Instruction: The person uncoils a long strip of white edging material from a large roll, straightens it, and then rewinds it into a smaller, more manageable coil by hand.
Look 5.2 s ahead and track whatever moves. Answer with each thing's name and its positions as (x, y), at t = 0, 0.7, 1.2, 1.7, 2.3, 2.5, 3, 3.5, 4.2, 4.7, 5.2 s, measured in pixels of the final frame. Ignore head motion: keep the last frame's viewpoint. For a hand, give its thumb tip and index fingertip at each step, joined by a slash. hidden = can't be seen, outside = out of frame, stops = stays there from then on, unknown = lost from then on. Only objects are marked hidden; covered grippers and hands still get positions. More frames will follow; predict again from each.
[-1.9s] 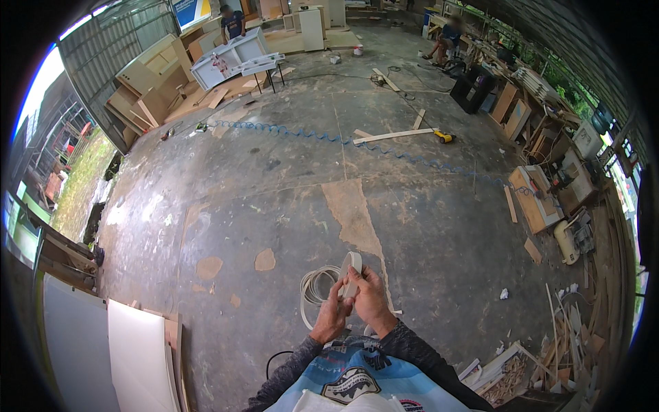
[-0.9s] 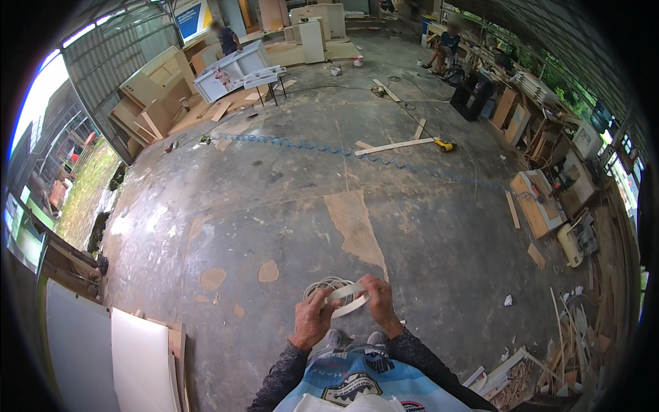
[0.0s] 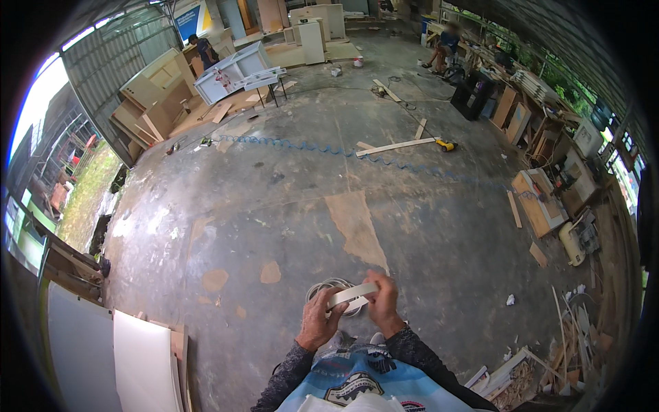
coiled white edging strip: (352, 296) (356, 295) (344, 300) (336, 302) (339, 297) (342, 294) (337, 299) (327, 298) (323, 299) (313, 292) (314, 291)
left hand: (347, 304)/(341, 292) (348, 311)/(344, 288) (344, 310)/(345, 289) (340, 310)/(341, 289) (337, 307)/(334, 287) (332, 309)/(331, 288) (325, 309)/(323, 292) (322, 307)/(320, 290) (316, 312)/(314, 292) (303, 304)/(299, 285) (302, 305)/(299, 287)
right hand: (372, 275)/(366, 288) (383, 269)/(384, 281) (361, 280)/(360, 292) (351, 284)/(355, 292) (356, 276)/(354, 283) (366, 269)/(363, 280) (361, 273)/(360, 290) (347, 280)/(349, 288) (341, 279)/(339, 289) (333, 273)/(331, 286) (333, 270)/(332, 286)

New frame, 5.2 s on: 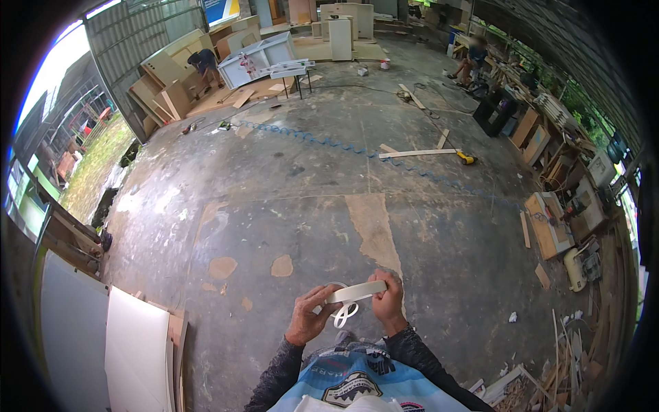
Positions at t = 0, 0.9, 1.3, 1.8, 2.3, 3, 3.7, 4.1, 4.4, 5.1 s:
coiled white edging strip: (355, 293) (349, 304) (345, 310) (350, 310) (353, 304) (349, 298) (352, 296) (353, 299) (351, 290) (349, 283)
left hand: (342, 306)/(342, 288) (344, 315)/(344, 297) (345, 320)/(343, 304) (342, 323)/(341, 305) (344, 318)/(341, 300) (342, 306)/(341, 289) (342, 303)/(341, 287) (346, 303)/(345, 290) (343, 300)/(326, 273) (317, 287)/(317, 278)
right hand: (375, 272)/(371, 288) (370, 283)/(368, 301) (366, 286)/(364, 302) (371, 286)/(367, 302) (381, 281)/(375, 293) (375, 278)/(371, 295) (378, 276)/(376, 290) (380, 273)/(377, 283) (375, 274)/(377, 294) (384, 269)/(383, 289)

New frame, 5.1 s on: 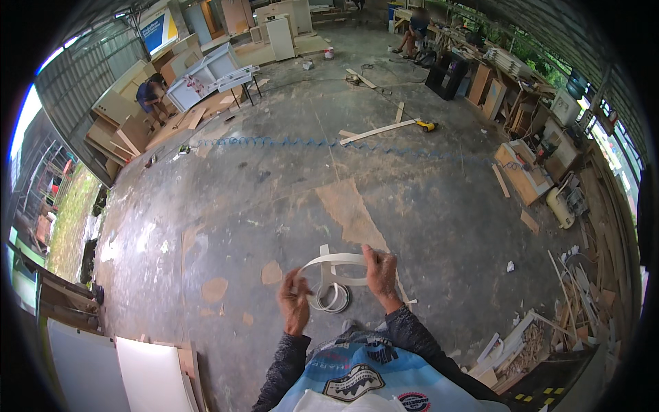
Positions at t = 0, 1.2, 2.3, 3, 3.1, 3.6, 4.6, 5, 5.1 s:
coiled white edging strip: (336, 269) (349, 281) (350, 289) (347, 281) (342, 283) (342, 288) (333, 292) (336, 287) (331, 296)
left hand: (306, 281)/(304, 272) (335, 292)/(327, 281) (346, 297)/(339, 287) (342, 297)/(334, 283) (342, 297)/(336, 283) (343, 299)/(338, 285) (341, 301)/(335, 287) (334, 299)/(329, 285) (337, 303)/(334, 288)
right hand: (366, 246)/(371, 267) (379, 257)/(377, 275) (363, 268)/(363, 273) (366, 259)/(362, 265) (358, 265)/(358, 272) (351, 267)/(353, 275) (344, 272)/(348, 279) (350, 268)/(350, 277) (343, 274)/(346, 283)

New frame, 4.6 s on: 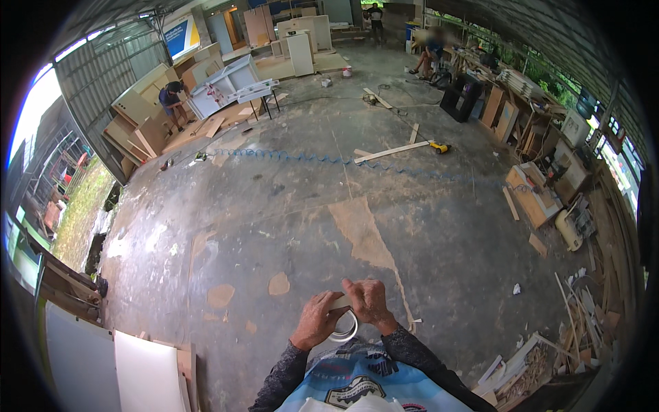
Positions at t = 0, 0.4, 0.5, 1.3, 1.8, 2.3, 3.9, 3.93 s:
right hand: (353, 283)/(356, 291) (359, 279)/(358, 289) (352, 284)/(354, 294) (372, 272)/(368, 290) (352, 282)/(352, 290) (358, 283)/(356, 289) (375, 269)/(368, 286) (374, 269)/(368, 286)

